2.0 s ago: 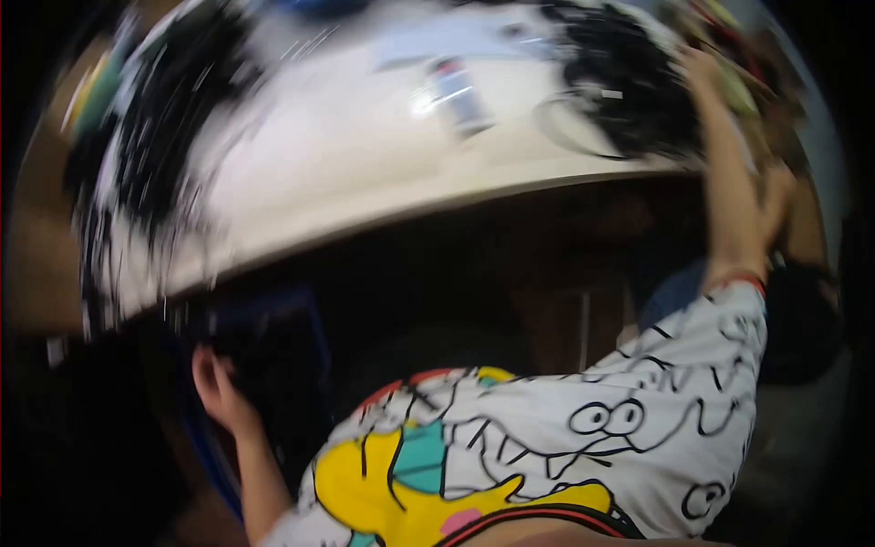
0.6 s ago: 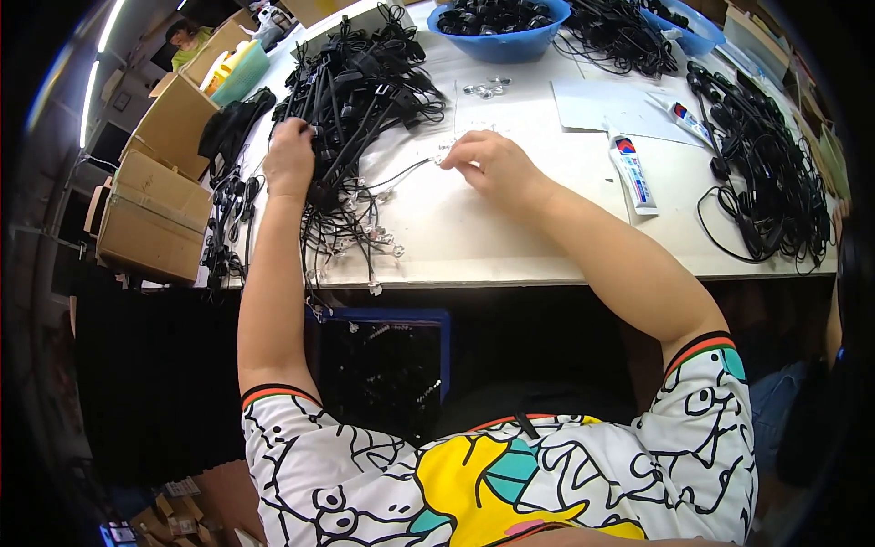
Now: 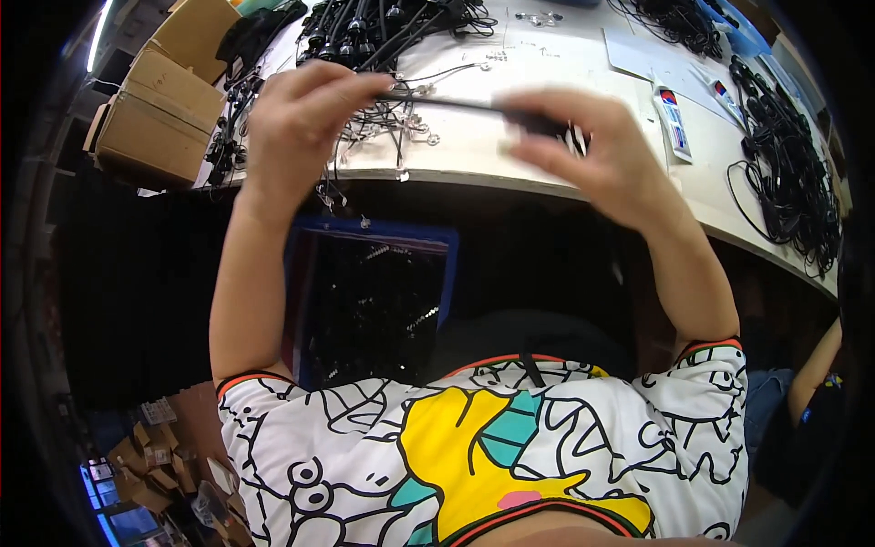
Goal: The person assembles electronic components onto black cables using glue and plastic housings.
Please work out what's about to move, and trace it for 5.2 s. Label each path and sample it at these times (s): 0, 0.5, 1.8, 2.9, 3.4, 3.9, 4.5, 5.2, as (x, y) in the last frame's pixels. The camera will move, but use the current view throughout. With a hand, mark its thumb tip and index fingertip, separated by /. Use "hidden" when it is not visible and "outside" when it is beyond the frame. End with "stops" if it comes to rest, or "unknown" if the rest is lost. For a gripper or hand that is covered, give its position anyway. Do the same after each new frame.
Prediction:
black gooseneck lamp with cable: (451, 104) (478, 196) (503, 214) (561, 262) (588, 295) (590, 303) (580, 251) (591, 251)
left hand: (365, 98)/(384, 78) (353, 153)/(405, 123) (507, 235)/(524, 190) (512, 226)/(516, 222) (518, 247)/(520, 239) (514, 265)/(512, 259) (525, 241)/(532, 234) (529, 250)/(534, 242)
right hand: (521, 150)/(511, 114) (550, 264)/(552, 268) (560, 239)/(563, 206) (545, 239)/(543, 255) (541, 253)/(535, 264) (547, 261)/(545, 272) (556, 251)/(552, 235) (565, 254)/(555, 240)

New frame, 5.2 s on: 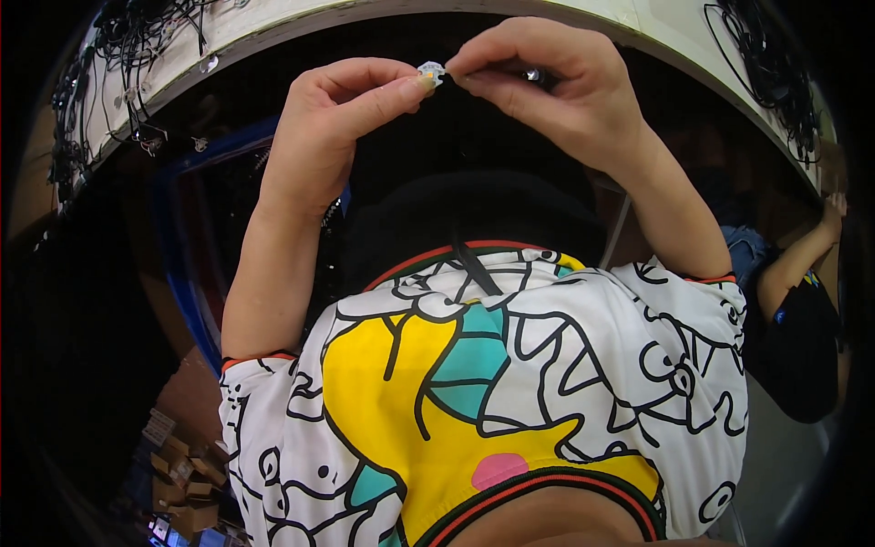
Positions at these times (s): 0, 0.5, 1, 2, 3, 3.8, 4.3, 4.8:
black gooseneck lamp with cable: (526, 74) (517, 89) (458, 113) (362, 30) (336, 128) (329, 112) (347, 128) (356, 128)
white glue tube: hidden hidden hidden outside (402, 163) (589, 116) (524, 148) (505, 156)
left hand: (417, 90)/(424, 78) (408, 103)/(415, 90) (487, 143)/(464, 72) (430, 32)/(419, 14) (401, 136)/(393, 110) (329, 115)/(353, 97) (400, 134)/(391, 118) (399, 143)/(401, 113)
right hand: (482, 83)/(458, 64) (454, 98)/(431, 79) (463, 9)/(435, 8) outside (402, 124)/(436, 123) (554, 35)/(526, 85) (477, 67)/(521, 146) (443, 93)/(461, 155)

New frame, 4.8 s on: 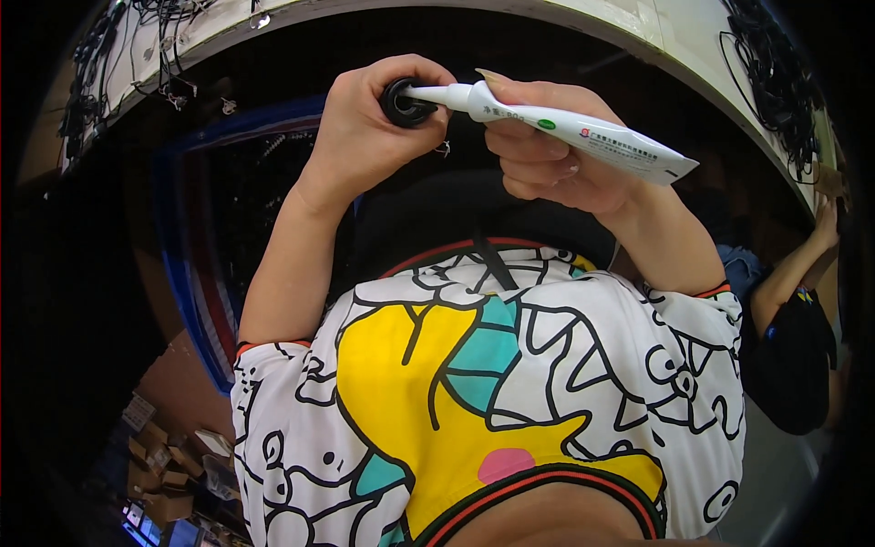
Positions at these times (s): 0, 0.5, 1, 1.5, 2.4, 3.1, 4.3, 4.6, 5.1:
black gooseneck lamp with cable: (407, 103) (408, 83) (444, 60) outside (395, 44) (320, 43) (427, 87) (423, 95) (431, 105)
white glue tube: (574, 130) (560, 120) outside outside stops
left hand: (447, 122)/(452, 95) (455, 104)/(453, 77) (473, 96)/(472, 41) (440, 13)/outside (446, 47)/outside (386, 41)/outside (425, 69)/(468, 52) (426, 76)/(461, 63) (434, 83)/(470, 77)
right hand: (507, 76)/(518, 133) (489, 69)/(472, 110) outside (496, 129)/(480, 91) (420, 169)/(424, 169) (446, 135)/(432, 117) (488, 118)/(479, 108) (484, 122)/(472, 114) (484, 122)/(474, 113)

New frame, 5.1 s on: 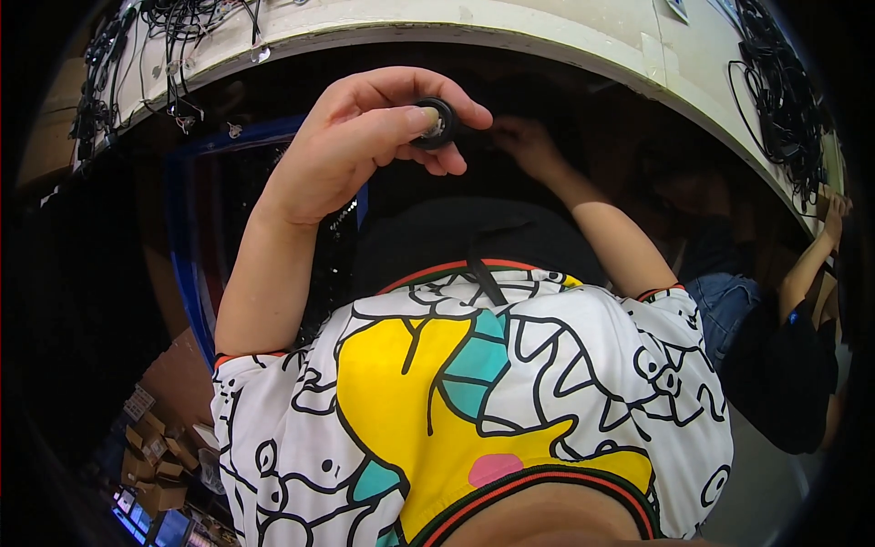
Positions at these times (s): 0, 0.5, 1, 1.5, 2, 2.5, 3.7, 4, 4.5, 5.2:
black gooseneck lamp with cable: (435, 123) (449, 98) (360, 58) (371, 27) (302, 18) (352, 38) (447, 11) outside (405, 30) (431, 27)
left hand: (425, 115)/(464, 106) (444, 105)/(481, 72) (270, 35)/outside (298, 8)/outside (275, 45)/(354, 10) (338, 60)/(388, 34) (457, 24)/(479, 19) (415, 6)/(464, 14) (413, 14)/(444, 57) (436, 23)/(469, 57)
right hand: (490, 139)/(481, 130) (485, 144)/(476, 133) (433, 188)/(423, 178) (422, 187)/(418, 200) outside outside outside unknown

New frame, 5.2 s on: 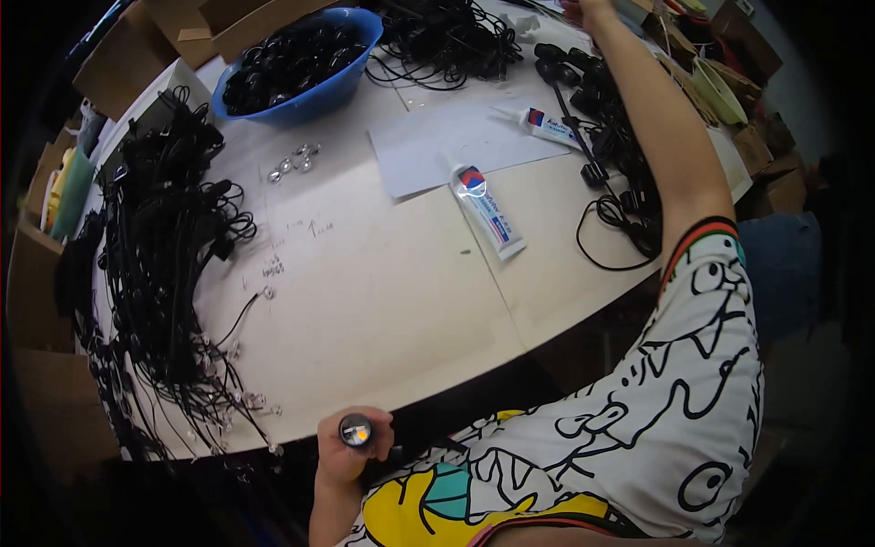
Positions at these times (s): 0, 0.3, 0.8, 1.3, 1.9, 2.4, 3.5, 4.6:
black gooseneck lamp with cable: (357, 431) (360, 421) (369, 403) (370, 406) (374, 413) (372, 415) (361, 411) (401, 413)
blue bowl of black rings: (547, 7) (490, 21) (497, 35) (486, 48) (462, 35) (444, 35) (444, 96) hidden
small clear lens: (355, 429) (360, 423) (368, 410) (371, 412) (375, 419) (373, 420) (363, 417) hidden
black plastic ring: hidden hidden hidden hidden hidden hidden (509, 152) (409, 436)
left hand: (360, 449)/(386, 418) (360, 445)/(385, 407) (373, 426)/(391, 393) (378, 425)/(392, 395) (380, 438)/(396, 401) (376, 438)/(390, 401) (368, 435)/(382, 393) (405, 430)/(404, 403)
right hand: outside outside/(595, 7) (584, 11)/(585, 22) (570, 36)/(571, 45) (546, 26)/(550, 27) (511, 58)/(519, 57) (507, 160)/(505, 139) (425, 442)/(399, 427)

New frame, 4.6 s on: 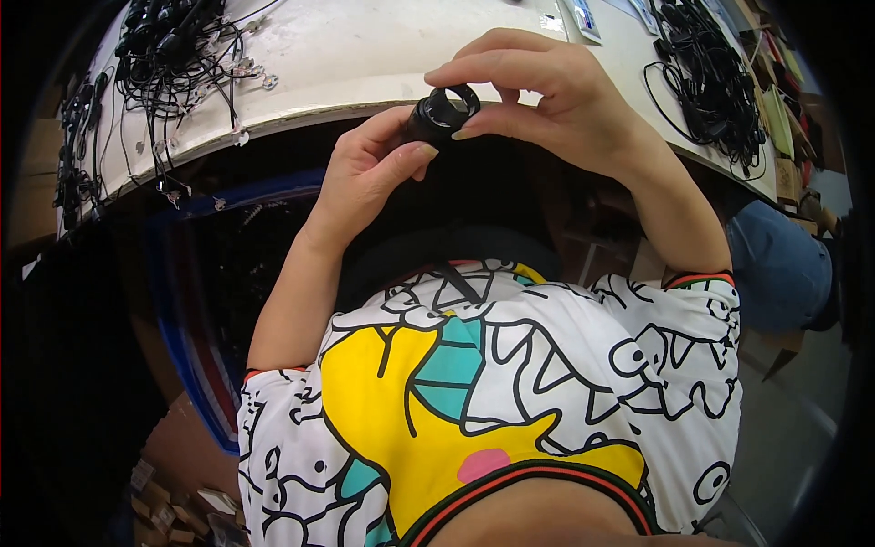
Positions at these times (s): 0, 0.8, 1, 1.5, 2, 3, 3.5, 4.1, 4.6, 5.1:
black gooseneck lamp with cable: (429, 123) (468, 153) (479, 134) (480, 133) (482, 131) (491, 130) (472, 115) (497, 145) (386, 136) (421, 113)
black plastic ring: (454, 104) (494, 150) (501, 134) (503, 126) (504, 123) (513, 122) (496, 108) (516, 137) (387, 122) (397, 63)
left hand: (427, 142)/(435, 120) (459, 178)/(471, 138) (479, 158)/(486, 128) (482, 162)/(488, 134) (482, 160)/(488, 134) (490, 157)/(494, 128) (471, 143)/(467, 116) (505, 173)/(492, 145) (400, 155)/(402, 138) (404, 94)/(431, 77)
right hand: (472, 123)/(446, 85) (516, 172)/(468, 127) (523, 146)/(498, 108) (516, 152)/(503, 102) (522, 142)/(496, 104) (511, 151)/(523, 110) (508, 126)/(526, 106) (521, 158)/(525, 136) (461, 153)/(450, 129) (469, 202)/(450, 183)

